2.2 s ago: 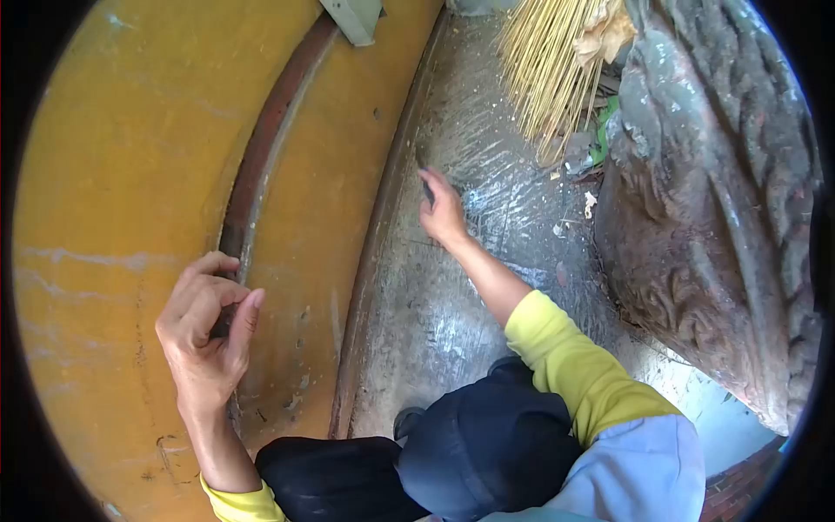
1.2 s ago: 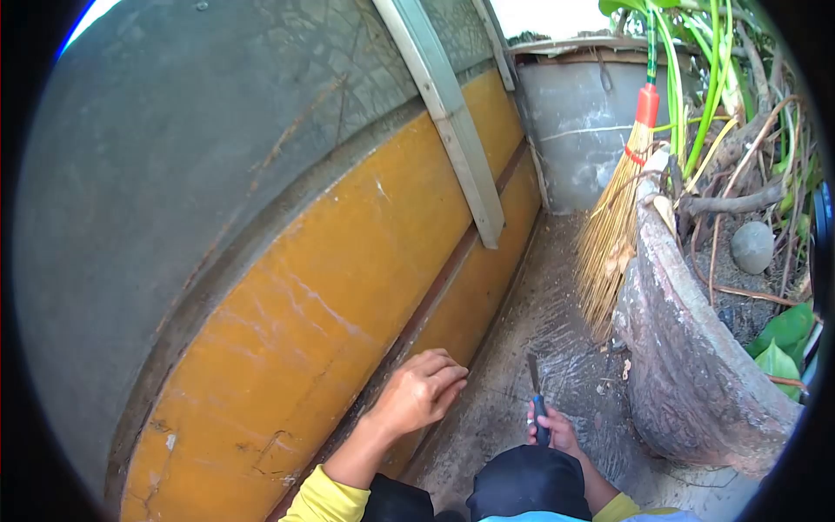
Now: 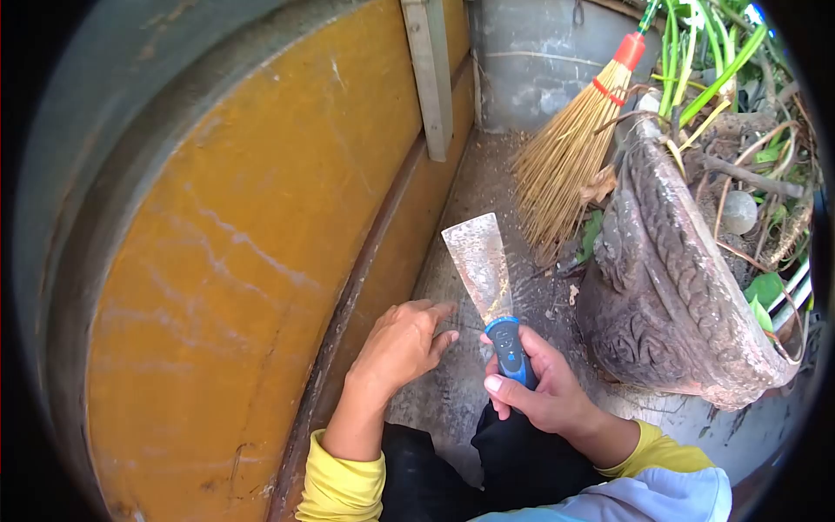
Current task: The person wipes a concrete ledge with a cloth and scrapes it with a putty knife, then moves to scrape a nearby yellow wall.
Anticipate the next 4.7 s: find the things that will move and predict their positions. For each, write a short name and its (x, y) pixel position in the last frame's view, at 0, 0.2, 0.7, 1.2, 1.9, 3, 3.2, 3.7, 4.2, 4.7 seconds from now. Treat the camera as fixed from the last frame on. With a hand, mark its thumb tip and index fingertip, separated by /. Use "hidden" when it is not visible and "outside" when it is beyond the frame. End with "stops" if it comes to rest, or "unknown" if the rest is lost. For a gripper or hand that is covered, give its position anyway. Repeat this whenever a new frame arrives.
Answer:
putty knife with blue and black handle: (497, 311) (457, 320) (474, 389) (691, 496) (785, 399) hidden (782, 152) (708, 107) (619, 17) outside
dark blue cloth: hidden hidden hidden hidden hidden hidden hidden (781, 183) outside (646, 1)
left hand: (449, 334)/(449, 314) (442, 351)/(440, 333) (464, 473)/(462, 465) unknown
right hand: (487, 384)/(481, 341) (462, 379)/(465, 346) (472, 441)/(492, 414) outside/(688, 506) unknown

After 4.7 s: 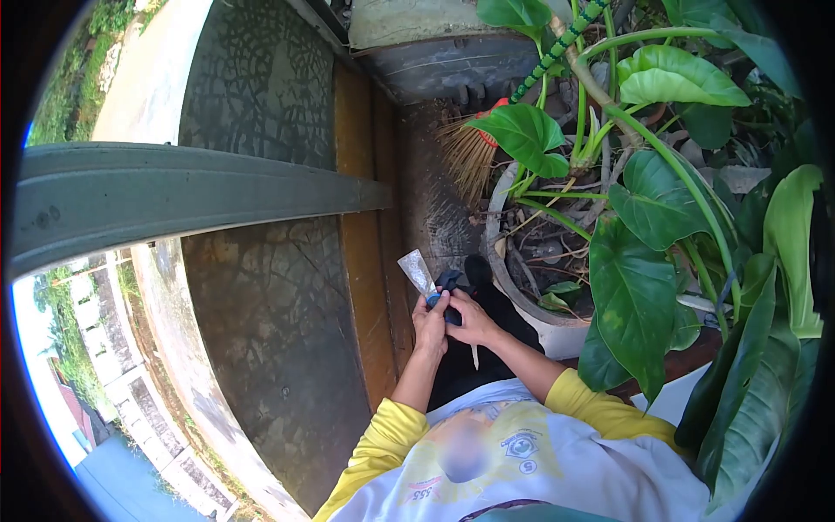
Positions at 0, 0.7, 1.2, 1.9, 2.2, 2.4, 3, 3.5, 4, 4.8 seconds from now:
putty knife with blue and black handle: (428, 287) (342, 325) (151, 387) (162, 360) (167, 363) (169, 362) (160, 352) stops
dark blue cloth: (451, 294) (446, 245) (308, 73) (318, 102) outside (335, 73) (224, 92) (234, 59) (156, 113) (166, 126)
left hand: (444, 291)/(440, 288) (364, 339)/(335, 317) (154, 377)/(134, 357) (158, 341)/(139, 350) (166, 345)/(149, 351) (169, 344)/(152, 351) (160, 331)/(144, 339) stops
right hand: (442, 324)/(437, 298) (453, 246)/(456, 222) (302, 85)/(312, 60) (315, 101)/(324, 88) outside (330, 61)/(336, 61) (222, 130)/(210, 118) (224, 69)/(233, 58) (160, 118)/(164, 112) (148, 185)/(155, 183)

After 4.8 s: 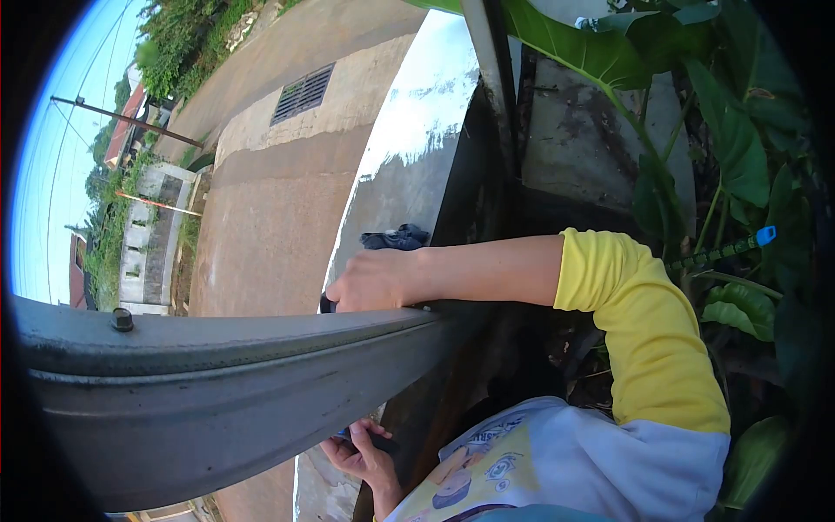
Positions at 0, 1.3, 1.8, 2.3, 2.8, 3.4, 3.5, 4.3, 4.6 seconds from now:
putty knife with blue and black handle: (343, 433) (338, 422) (338, 421) (342, 423) (399, 398) stops
dark blue cloth: (389, 243) (413, 142) (424, 143) (492, 194) (482, 213) (493, 194) (495, 227) (504, 197) (496, 126)
left hand: (351, 422)/(314, 409) (352, 418)/(319, 401) (352, 424)/(317, 400) (356, 422)/(313, 405) (360, 395)/(326, 376) (366, 401)/(368, 382) (359, 405)/(373, 385) (371, 393)/(344, 386) (385, 374)/(344, 378)
right hand: (358, 291)/(361, 288) (387, 107)/(390, 108) (381, 187)/(384, 183) (479, 191)/(486, 188) (477, 216)/(487, 203) (489, 199)/(497, 191) (493, 224)/(500, 220) (504, 201)/(506, 193) (487, 142)/(496, 126)

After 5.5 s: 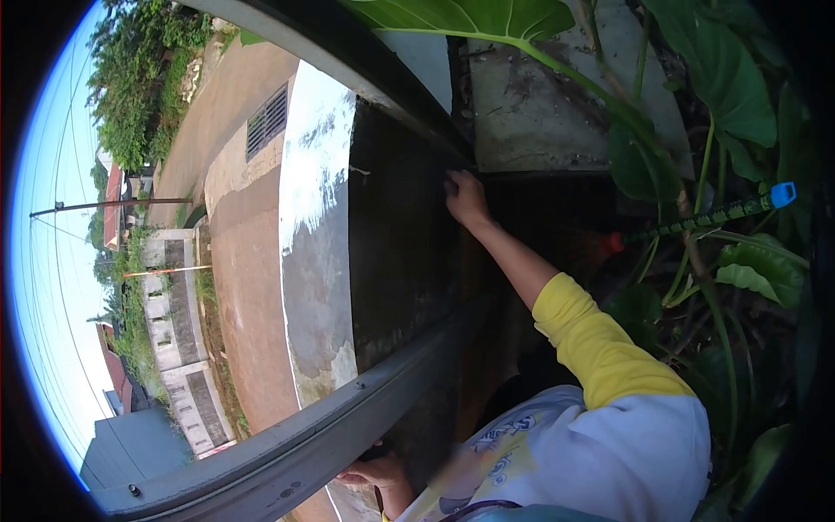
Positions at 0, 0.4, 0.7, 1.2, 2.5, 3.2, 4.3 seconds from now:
dark blue cloth: (450, 184) (388, 142) (385, 241) (428, 231) (454, 279) (425, 306) (460, 276)
right hand: (445, 181)/(443, 166) (389, 174)/(390, 155) (399, 249)/(388, 236) (429, 241)/(422, 223) (449, 285)/(455, 266) (412, 316)/(411, 300) (449, 292)/(454, 276)

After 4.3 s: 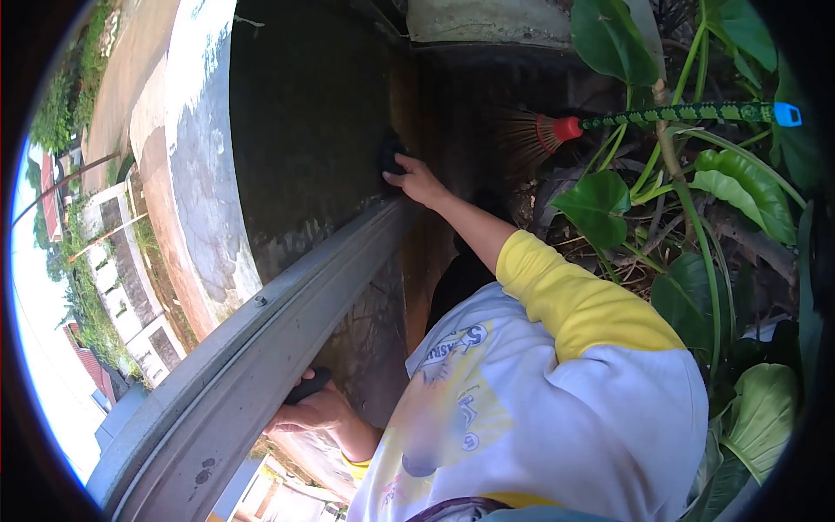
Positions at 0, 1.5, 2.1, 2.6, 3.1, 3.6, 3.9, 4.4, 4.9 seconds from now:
dark blue cloth: (391, 158) (371, 180) (318, 207) (322, 205) (409, 148) (396, 143) (391, 69) outside (352, 116)
left hand: (254, 420)/(263, 377) (260, 420)/(251, 382) (262, 420)/(260, 386) (262, 417)/(257, 383) (261, 420)/(256, 382) (264, 417)/(261, 382) (276, 409)/(264, 385) (284, 399)/(268, 384) (268, 407)/(263, 379)
right hand: (379, 176)/(385, 159) (378, 197)/(375, 190) (319, 228)/(318, 222) (346, 231)/(340, 234) (403, 142)/(402, 142) (393, 139)/(387, 141) (390, 65)/(388, 66) (255, 9)/outside (343, 113)/(352, 118)

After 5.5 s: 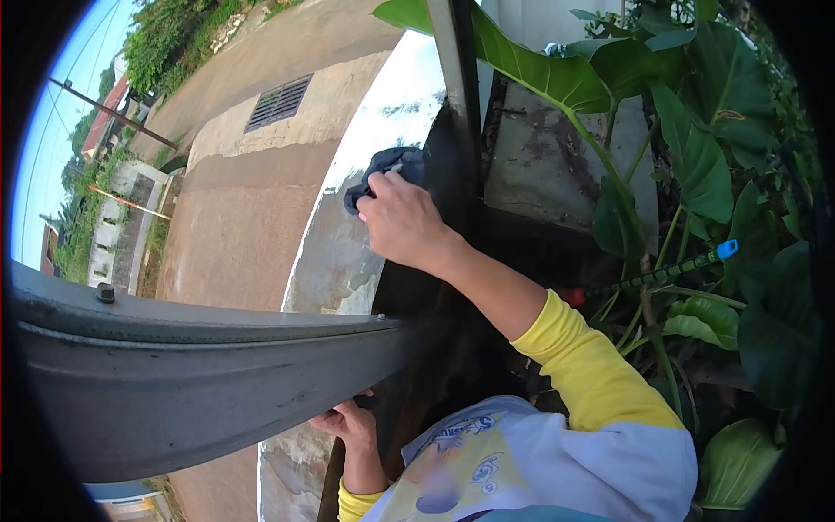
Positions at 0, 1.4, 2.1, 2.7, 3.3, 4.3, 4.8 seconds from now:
putty knife with blue and black handle: (364, 401) hidden (332, 409) stops
dark blue cloth: (385, 175) hidden (357, 214) hidden hidden (331, 224) (323, 141)
left hand: (334, 397)/(321, 380) (339, 397)/(327, 384) (341, 400)/(319, 376) (341, 395)/(343, 380) (338, 398)/(322, 375) (339, 396)/(328, 377) (340, 398)/(335, 379)
right hand: (367, 216)/(373, 217) (404, 42)/(409, 37) (370, 246)/(359, 242) (400, 51)/(402, 48) (371, 147)/(363, 145) (343, 257)/(331, 241) (334, 145)/(329, 145)

